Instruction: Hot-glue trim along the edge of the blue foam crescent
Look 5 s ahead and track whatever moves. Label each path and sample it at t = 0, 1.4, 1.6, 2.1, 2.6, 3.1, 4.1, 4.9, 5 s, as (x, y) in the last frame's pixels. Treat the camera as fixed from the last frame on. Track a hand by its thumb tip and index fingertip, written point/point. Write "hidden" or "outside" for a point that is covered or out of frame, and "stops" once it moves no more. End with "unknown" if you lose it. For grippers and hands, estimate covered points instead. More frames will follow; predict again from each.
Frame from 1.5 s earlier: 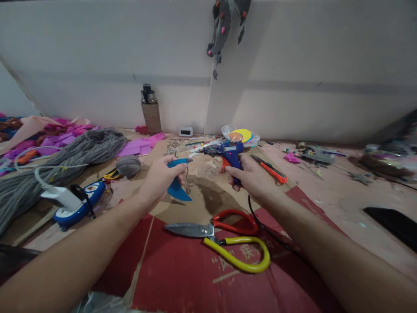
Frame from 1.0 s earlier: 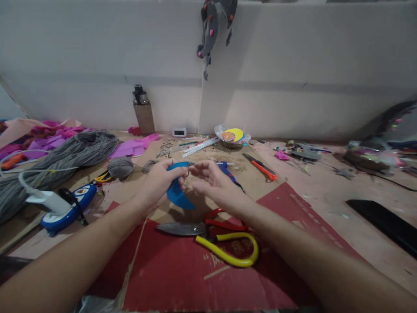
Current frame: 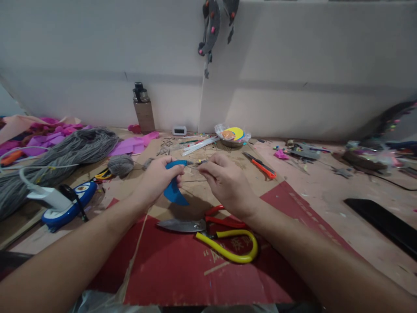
blue foam crescent: (172, 190) (177, 198) (178, 197) (190, 185) (188, 170) (181, 158) (182, 158) (168, 146) (159, 140)
gray yarn strand: (195, 164) (202, 173) (202, 175) (202, 187) (205, 181) (202, 182) (205, 186) (191, 176) (190, 176)
left hand: (186, 168)/(182, 167) (197, 182)/(192, 184) (197, 182)/(194, 184) (191, 186)/(199, 187) (189, 183)/(191, 161) (198, 178)/(191, 182) (196, 180)/(192, 184) (186, 165)/(180, 169) (178, 158)/(173, 161)
right hand: (204, 170)/(198, 173) (203, 166)/(205, 171) (202, 168)/(205, 173) (199, 177)/(202, 183) (206, 171)/(208, 175) (203, 174)/(206, 179) (199, 174)/(204, 182) (196, 183)/(196, 190) (203, 172)/(204, 184)

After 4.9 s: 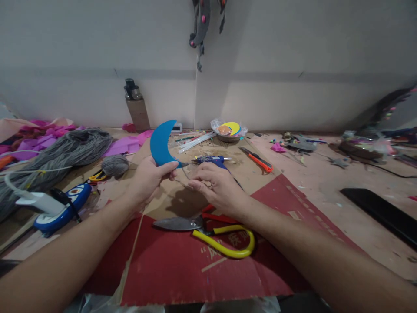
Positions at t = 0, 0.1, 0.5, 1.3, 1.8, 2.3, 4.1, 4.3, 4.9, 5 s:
blue foam crescent: (160, 144) (150, 139) (145, 138) (143, 142) (146, 142) (147, 142) (155, 144) (157, 142) (158, 146) (160, 147)
blue hot glue gun: (215, 161) (215, 161) (213, 161) (200, 151) (195, 159) (196, 159) (214, 149) (218, 158) stops
gray yarn strand: (186, 175) (184, 175) (178, 177) (175, 176) (175, 178) (177, 178) (178, 177) (180, 177) (181, 171) (183, 171)
left hand: (179, 163)/(174, 168) (171, 157)/(166, 160) (166, 154)/(161, 157) (164, 156)/(158, 156) (167, 156)/(162, 156) (168, 157)/(163, 157) (174, 160)/(170, 161) (178, 161)/(172, 163) (178, 163)/(173, 164) (181, 165)/(176, 167)
right hand: (190, 182)/(191, 188) (197, 170)/(199, 182) (220, 170)/(223, 168) (203, 168)/(199, 163) (200, 173)/(197, 165) (200, 173)/(196, 166) (213, 161)/(214, 160) (221, 160)/(227, 162) (188, 176)/(185, 181) (189, 173)/(185, 177)

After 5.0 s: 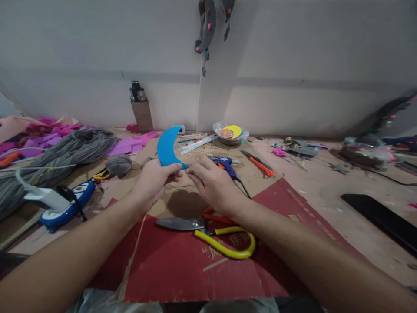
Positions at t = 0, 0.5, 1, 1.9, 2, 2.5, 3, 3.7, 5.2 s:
blue foam crescent: (166, 148) (178, 154) (180, 159) (183, 196) (181, 201) (174, 204) (175, 205) (174, 205) (188, 165)
gray yarn strand: (187, 171) (198, 175) (198, 178) (202, 181) (201, 182) (198, 184) (198, 183) (200, 186) (207, 175)
left hand: (185, 166)/(180, 168) (190, 174)/(186, 173) (190, 175)/(185, 178) (189, 161)/(197, 173) (199, 177)/(197, 180) (194, 180)/(191, 185) (191, 184)/(193, 184) (193, 184)/(189, 185) (173, 158)/(172, 168)
right hand: (192, 174)/(188, 178) (197, 167)/(198, 170) (196, 168)/(202, 176) (203, 170)/(204, 176) (202, 172)/(203, 179) (196, 174)/(200, 180) (195, 173)/(201, 178) (194, 173)/(200, 178) (208, 166)/(218, 156)

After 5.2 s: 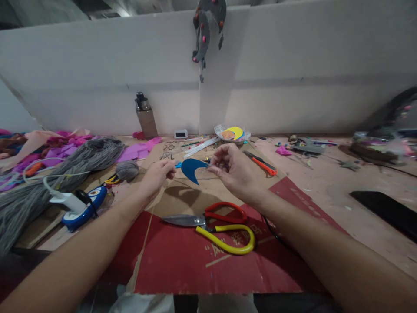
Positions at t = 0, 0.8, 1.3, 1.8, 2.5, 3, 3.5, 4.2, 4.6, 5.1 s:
blue foam crescent: (190, 168) (188, 172) (182, 184) (181, 186) (180, 188) (175, 178) (174, 187) (174, 186) (169, 183) (170, 181)
blue hot glue gun: (224, 161) (224, 161) (224, 161) (224, 161) (224, 161) (224, 161) (224, 161) (224, 161) (220, 161) (219, 151)
gray yarn strand: (207, 177) (205, 176) (201, 184) (200, 180) (203, 184) (191, 187) (189, 176) (189, 178) (189, 182) (188, 184)
left hand: (176, 162)/(175, 171) (176, 161)/(183, 161) (197, 176)/(194, 180) (198, 179)/(194, 185) (198, 182)/(191, 186) (187, 173)/(186, 172) (187, 168)/(181, 169) (187, 170)/(183, 168) (180, 165)/(174, 165) (181, 162)/(176, 162)
right hand: (208, 167)/(216, 158) (205, 171)/(211, 162) (199, 179)/(202, 173) (201, 175)/(202, 181) (198, 173)/(203, 177) (192, 179)/(193, 185) (193, 183)/(189, 184) (197, 188)/(193, 191) (223, 166)/(232, 164) (222, 163)/(221, 162)

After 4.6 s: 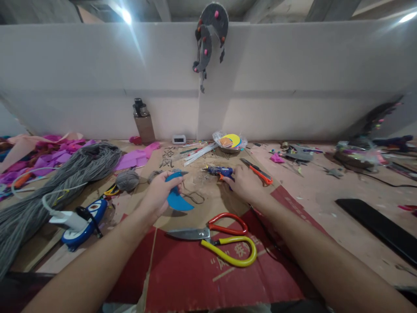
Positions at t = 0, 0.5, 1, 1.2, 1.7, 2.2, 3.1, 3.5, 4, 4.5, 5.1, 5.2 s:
blue foam crescent: (174, 197) (174, 194) (183, 189) (185, 189) (184, 190) (185, 190) (184, 190) (184, 192) (186, 192) (173, 183) (176, 185) (176, 185)
blue hot glue gun: (222, 171) (221, 163) (221, 159) (214, 167) (210, 170) (210, 170) (209, 170) (217, 162) (220, 172) (227, 180) stops
gray yarn strand: (194, 196) (192, 197) (192, 182) (193, 183) (193, 185) (193, 185) (193, 185) (194, 188) (193, 182) (186, 169) stops
left hand: (185, 179)/(178, 178) (186, 175)/(180, 175) (191, 172)/(186, 173) (192, 172)/(187, 172) (191, 173)/(187, 173) (192, 172)/(187, 172) (191, 173)/(186, 173) (193, 175)/(187, 174) (196, 172)/(189, 173) (182, 162)/(174, 163) (184, 164)/(179, 164) (183, 164)/(179, 164)
right hand: (224, 176)/(232, 173) (224, 174)/(222, 172) (222, 178)/(218, 173) (219, 183)/(213, 174) (218, 186)/(211, 178) (216, 184)/(211, 179) (213, 183)/(208, 172) (218, 179)/(215, 173) (223, 168)/(226, 165) (189, 174)/(189, 170) (189, 168)/(185, 167) (189, 169)/(185, 168)

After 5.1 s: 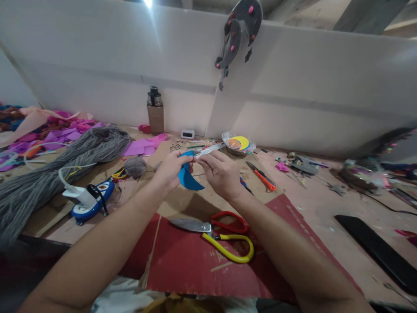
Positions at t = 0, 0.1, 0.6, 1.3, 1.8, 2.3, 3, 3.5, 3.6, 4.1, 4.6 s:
blue foam crescent: (186, 177) (186, 176) (187, 176) (187, 175) (191, 163) (197, 145) (192, 144) (183, 138) (178, 137) (169, 134) (170, 136)
blue hot glue gun: (242, 181) (242, 181) (242, 181) (242, 181) (242, 181) (242, 181) (242, 181) (242, 181) (242, 181) (228, 170) (224, 169)
gray yarn strand: (195, 162) (194, 162) (201, 166) (213, 174) (208, 181) (211, 174) (209, 179) (203, 177) (197, 181) (192, 180) (192, 181)
left hand: (196, 157)/(191, 157) (195, 157)/(191, 157) (198, 165)/(196, 164) (204, 166)/(201, 165) (199, 165)/(204, 166) (194, 149)/(190, 148) (206, 164)/(204, 162) (198, 157)/(196, 155) (195, 153)/(193, 155) (188, 149)/(186, 151) (188, 151)/(184, 152)
right hand: (201, 162)/(196, 160) (201, 162)/(196, 161) (205, 159)/(204, 163) (206, 154)/(207, 159) (204, 160)/(207, 163) (209, 155)/(212, 157) (205, 157)/(210, 163) (208, 155)/(208, 157) (203, 160)/(201, 160) (227, 170)/(229, 170) unknown

